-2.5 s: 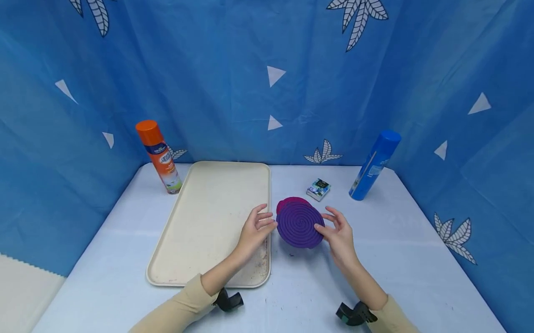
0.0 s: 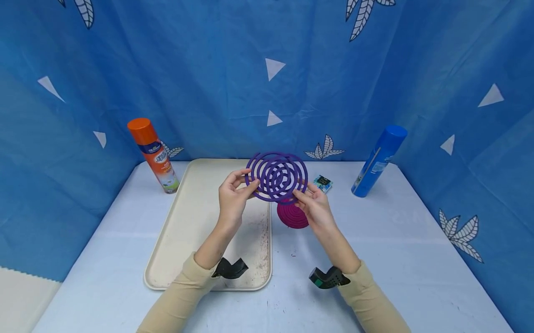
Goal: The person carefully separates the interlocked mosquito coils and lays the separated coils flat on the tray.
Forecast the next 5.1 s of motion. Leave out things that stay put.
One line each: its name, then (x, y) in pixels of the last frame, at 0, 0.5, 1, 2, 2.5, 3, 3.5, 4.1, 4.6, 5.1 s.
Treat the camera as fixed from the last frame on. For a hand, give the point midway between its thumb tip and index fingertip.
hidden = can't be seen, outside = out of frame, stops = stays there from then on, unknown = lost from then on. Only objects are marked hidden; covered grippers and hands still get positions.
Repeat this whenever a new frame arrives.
purple mosquito coil: (272, 177) (271, 176) (269, 180) (254, 169) (253, 171) (235, 166) (216, 182) stops
purple mosquito coil: (283, 179) (283, 178) (287, 184) (290, 178) (293, 182) (291, 181) (285, 185) (260, 184) (248, 184) (248, 185)
left hand: (254, 176) (250, 172) (250, 172) (235, 168) (233, 165) (216, 163) (201, 179) (193, 180) (193, 179) (204, 177)
right hand: (295, 186) (303, 180) (306, 181) (308, 179) (312, 177) (313, 177) (306, 182) (278, 182) (262, 180) (273, 179)

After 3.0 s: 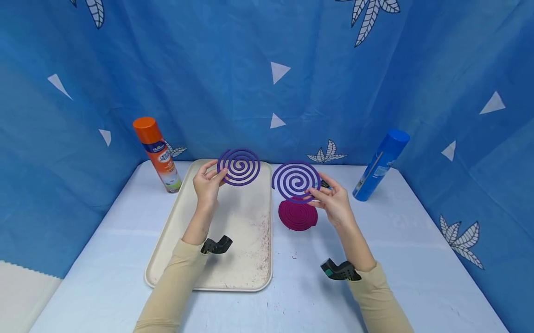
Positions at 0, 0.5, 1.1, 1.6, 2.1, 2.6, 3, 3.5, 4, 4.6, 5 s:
purple mosquito coil: (239, 166) (219, 183) stops
purple mosquito coil: (296, 182) (289, 186) (262, 185) (251, 185) stops
pink mosquito coil: (298, 215) (298, 215) (298, 215) (298, 215) (298, 215) (298, 215) (302, 214) (304, 215) (297, 192) (293, 195) (287, 194)
pink mosquito coil: (298, 215) (298, 215) (298, 215) (298, 215) (298, 215) (298, 215) (303, 214) (304, 216) (299, 193) (295, 196) (291, 194)
left hand: (219, 164) (204, 179) (196, 180) (196, 179) (206, 177) (266, 193) (287, 206) (284, 205) (278, 189) (285, 199) (284, 197)
right hand: (316, 180) (308, 184) (280, 184) (264, 182) (275, 181) (311, 197) (316, 205) (314, 205) (308, 187) stops

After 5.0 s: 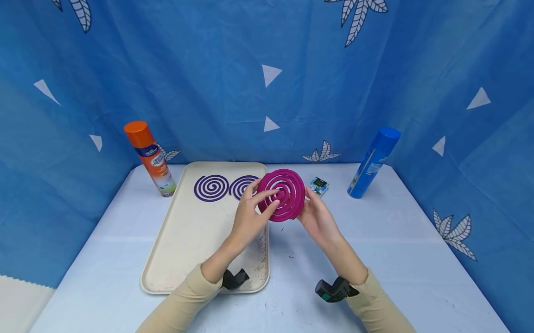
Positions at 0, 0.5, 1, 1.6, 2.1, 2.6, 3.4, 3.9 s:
pink mosquito coil: (280, 195) (282, 194) (282, 200) (276, 206) (271, 201) (254, 196) (206, 222) (203, 225)
pink mosquito coil: (282, 195) (285, 194) (287, 199) (281, 206) (287, 198) (294, 194) (284, 202) (250, 217)
left hand: (278, 198) (271, 194) (262, 190) (255, 187) (249, 185) (234, 180) (188, 205) (178, 206)
right hand: (301, 187) (301, 187) (305, 186) (302, 189) (310, 184) (317, 182) (304, 192) (269, 204)

